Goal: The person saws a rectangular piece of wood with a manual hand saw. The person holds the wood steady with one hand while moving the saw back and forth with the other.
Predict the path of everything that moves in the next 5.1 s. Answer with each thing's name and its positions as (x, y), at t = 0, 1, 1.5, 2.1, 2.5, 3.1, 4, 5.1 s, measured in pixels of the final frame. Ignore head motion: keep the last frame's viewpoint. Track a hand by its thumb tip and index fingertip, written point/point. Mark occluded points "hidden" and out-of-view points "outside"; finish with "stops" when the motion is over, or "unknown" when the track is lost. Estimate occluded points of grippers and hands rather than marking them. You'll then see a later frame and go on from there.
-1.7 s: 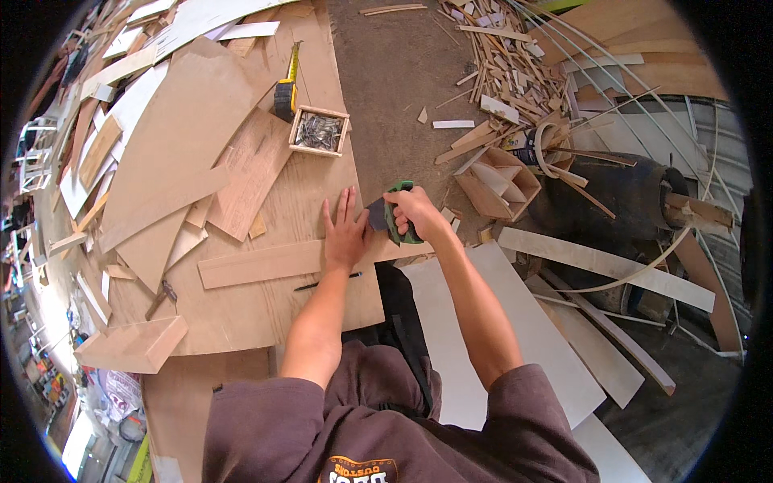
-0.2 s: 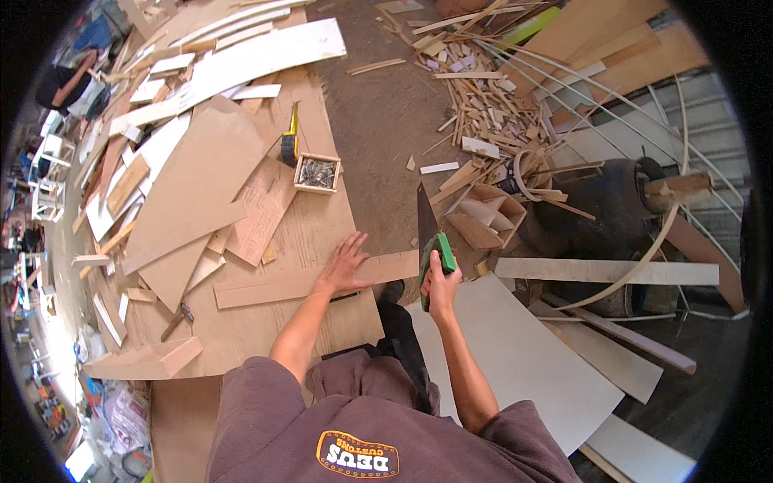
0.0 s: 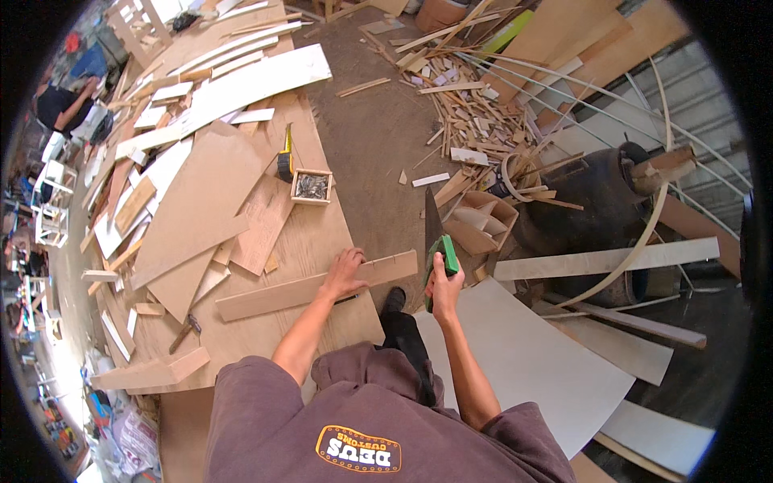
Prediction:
hand saw with green handle: (436, 242) (420, 255) (426, 256) (423, 255) (422, 246) (408, 211) (418, 208) (423, 209)
left hand: (366, 283)/(361, 266) (365, 269)/(367, 254) (364, 268)/(367, 258) (369, 269)/(368, 264) (371, 265)/(368, 260) (364, 269)/(357, 267) stops
right hand: (438, 253)/(438, 262) (421, 277)/(423, 281) (425, 277)/(426, 281) (422, 275)/(423, 279) (422, 268)/(423, 273) (414, 228)/(417, 235) (420, 225)/(422, 231) (426, 230)/(428, 234)

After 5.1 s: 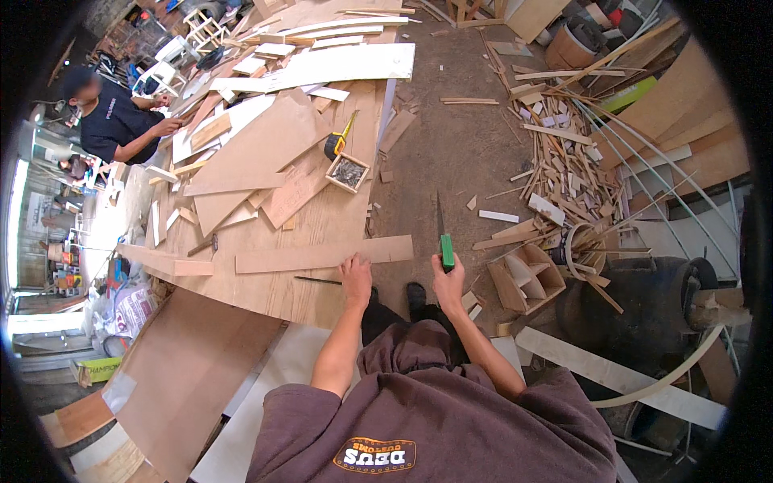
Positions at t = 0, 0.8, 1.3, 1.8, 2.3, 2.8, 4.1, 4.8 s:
hand saw with green handle: (443, 234) (439, 244) (436, 257) (401, 248) (377, 253) (371, 250) stops
long rectangular plywood strip: (324, 256) (325, 257) (332, 260) (336, 259) (348, 260) stops
left hand: (370, 266)/(368, 259) (363, 266)/(359, 250) (373, 257)/(372, 240) (371, 273)/(374, 245) (377, 257)/(384, 246) (371, 266)/(377, 258) (374, 263)/(384, 255) (377, 257)/(371, 255)
right hand: (435, 255)/(438, 260) (430, 266)/(433, 272) (426, 279)/(429, 282) (398, 274)/(402, 277) (368, 277)/(377, 278) (353, 273)/(364, 279) stops

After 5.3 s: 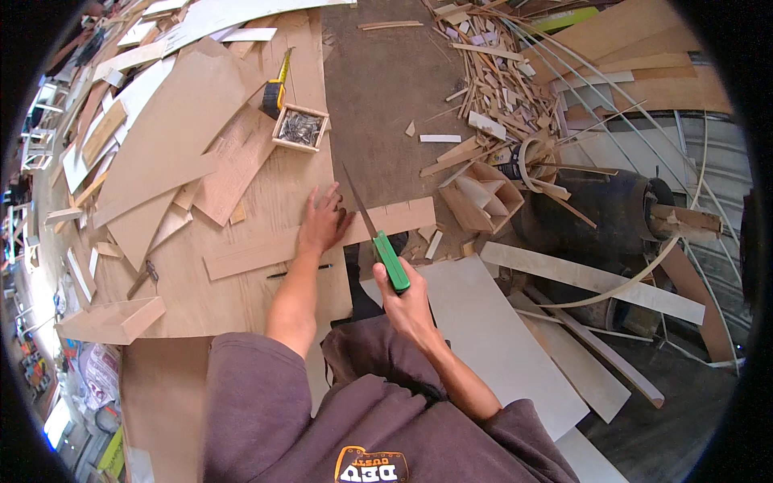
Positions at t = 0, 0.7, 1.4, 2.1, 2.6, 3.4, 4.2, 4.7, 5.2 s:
hand saw with green handle: (376, 235) (368, 226) (376, 238) (371, 222) (375, 225) (375, 195) (358, 196) (390, 220) (388, 222)
right hand: (373, 263)/(384, 275) (363, 256)/(372, 267) (375, 269)/(385, 278) (368, 251)/(373, 259) (380, 240)/(386, 256) (386, 181)/(388, 200) (358, 175)/(367, 193) (405, 225)/(408, 249) (404, 227)/(411, 254)

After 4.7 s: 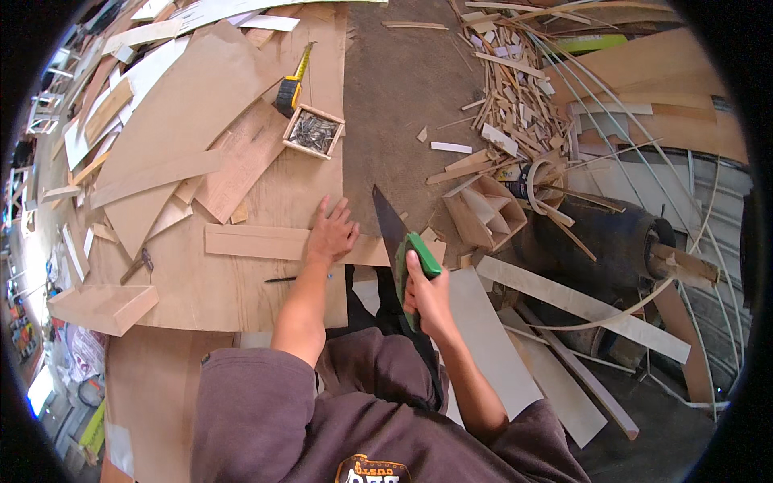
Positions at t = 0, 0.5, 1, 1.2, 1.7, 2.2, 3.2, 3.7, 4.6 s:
hand saw with green handle: (397, 243) (396, 246) (398, 253) (396, 258) (383, 214) (403, 254) (395, 258) (395, 263) (369, 213)
left hand: (357, 227)/(347, 226) (357, 226)/(348, 227) (357, 226)/(348, 228) (350, 228)/(342, 230) (353, 227)/(344, 229) (353, 225)/(345, 226) (353, 222)/(344, 224) (350, 225)/(342, 227) (344, 222)/(341, 200)
right hand: (413, 251)/(412, 274) (412, 254)/(415, 281) (416, 261)/(420, 288) (414, 257)/(417, 280) (389, 219)/(386, 236) (415, 276)/(410, 293) (404, 253)/(405, 278) (407, 278)/(405, 297) (374, 203)/(376, 225)

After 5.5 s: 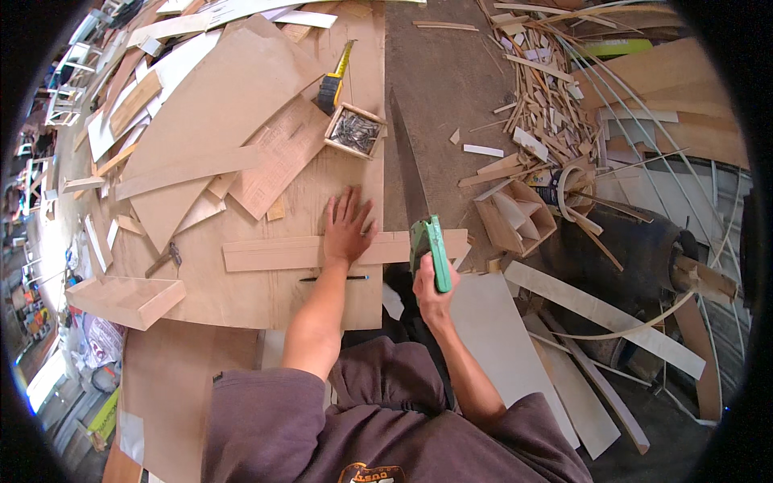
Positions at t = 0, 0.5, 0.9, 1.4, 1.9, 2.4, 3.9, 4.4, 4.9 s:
hand saw with green handle: (418, 211) (410, 246) (407, 246) (388, 213) (425, 235) (409, 261) (411, 252) (407, 246) (399, 239)
right hand: (423, 255)/(420, 270) (418, 270)/(413, 288) (414, 267)/(411, 283) (390, 186)/(394, 206) (422, 283)/(417, 295) (415, 291)/(414, 303) (424, 274)/(421, 291) (415, 257)/(418, 279) (412, 222)/(420, 249)

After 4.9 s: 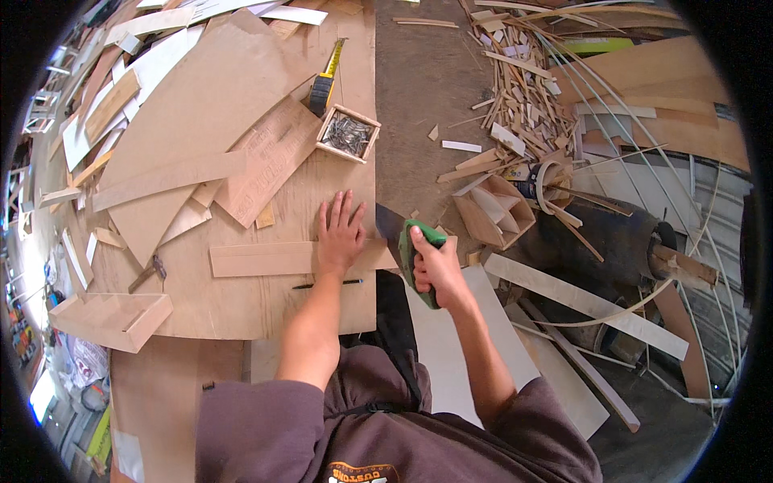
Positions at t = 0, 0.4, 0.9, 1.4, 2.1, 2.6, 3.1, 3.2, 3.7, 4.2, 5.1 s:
hand saw with green handle: (400, 242) (389, 216) (405, 214) (420, 256) (403, 241) (404, 240) (393, 221) (391, 218) (383, 219) (413, 194) (417, 264)
right hand: (412, 225)/(421, 251) (393, 193)/(396, 217) (406, 250)/(404, 260) (436, 270)/(441, 293) (417, 227)/(426, 255) (413, 216)/(423, 240) (393, 187)/(403, 202) (391, 185)/(399, 201) (383, 190)/(384, 208) (424, 195)/(422, 214) (433, 255)/(442, 281)

